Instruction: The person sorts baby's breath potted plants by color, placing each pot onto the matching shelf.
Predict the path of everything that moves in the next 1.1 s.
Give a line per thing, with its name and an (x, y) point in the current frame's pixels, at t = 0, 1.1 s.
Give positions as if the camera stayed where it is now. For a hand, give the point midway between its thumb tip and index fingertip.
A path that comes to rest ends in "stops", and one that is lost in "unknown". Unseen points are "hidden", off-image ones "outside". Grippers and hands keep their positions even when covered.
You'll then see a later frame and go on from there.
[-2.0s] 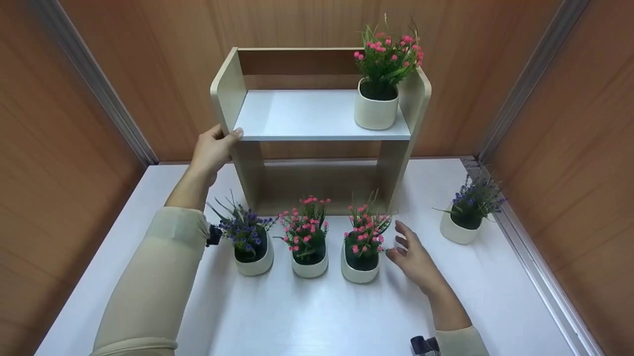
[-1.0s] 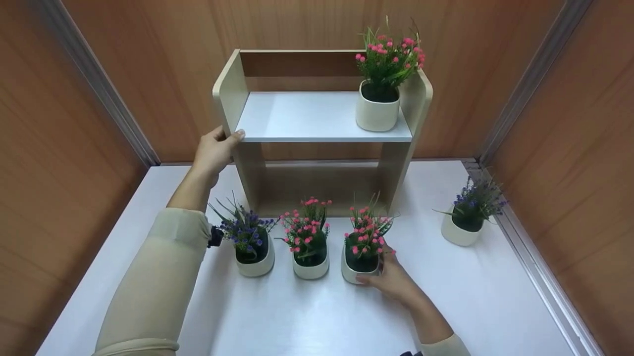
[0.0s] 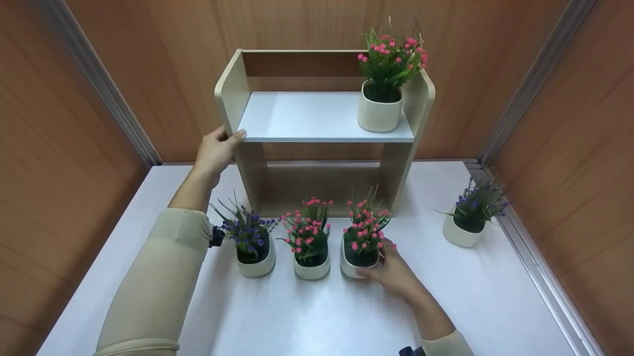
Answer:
pink baby's breath in white pot: (363, 241) (353, 197)
right hand: (361, 252) (346, 211)

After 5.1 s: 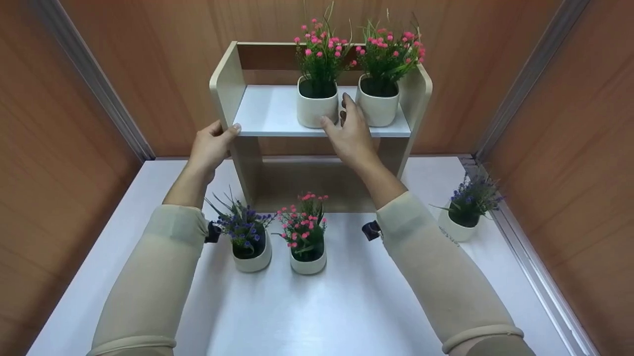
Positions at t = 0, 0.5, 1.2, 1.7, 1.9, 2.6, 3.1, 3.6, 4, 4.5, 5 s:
purple baby's breath in white pot: (466, 208) (466, 208) (466, 208) (466, 208) (466, 208) (466, 208) (467, 208) (467, 207) (465, 208) (454, 205) (429, 202)
right hand: (329, 105) (349, 135) (383, 188) (413, 214) (426, 223) (465, 227) (461, 220) (460, 216) (457, 218) (449, 216) (420, 214)

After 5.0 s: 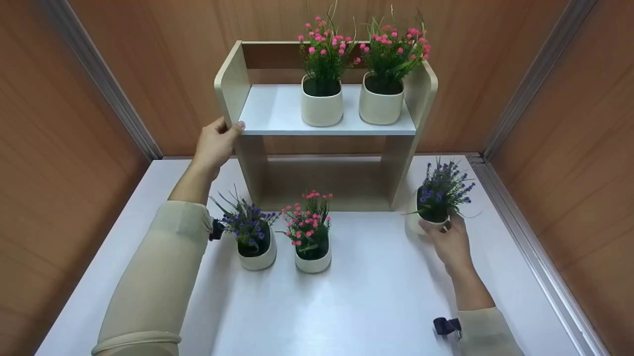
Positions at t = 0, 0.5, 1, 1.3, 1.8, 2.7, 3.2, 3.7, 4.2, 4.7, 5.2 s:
purple baby's breath in white pot: (434, 201) (403, 206) (377, 209) (369, 201) (368, 194) (371, 179) (369, 175) stops
right hand: (425, 213) (401, 217) (373, 217) (365, 212) (364, 201) (367, 186) (368, 182) (367, 182) (367, 182) (367, 187) (348, 214)

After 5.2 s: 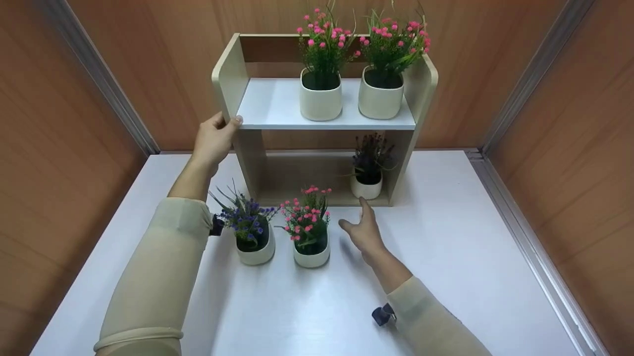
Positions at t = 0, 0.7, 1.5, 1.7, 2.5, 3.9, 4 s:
pink baby's breath in white pot: (309, 228) (309, 228) (308, 229) (308, 230) (306, 202) (277, 110) (275, 104)
right hand: (347, 209) (320, 237) (310, 238) (309, 238) (307, 213) (282, 126) (280, 121)

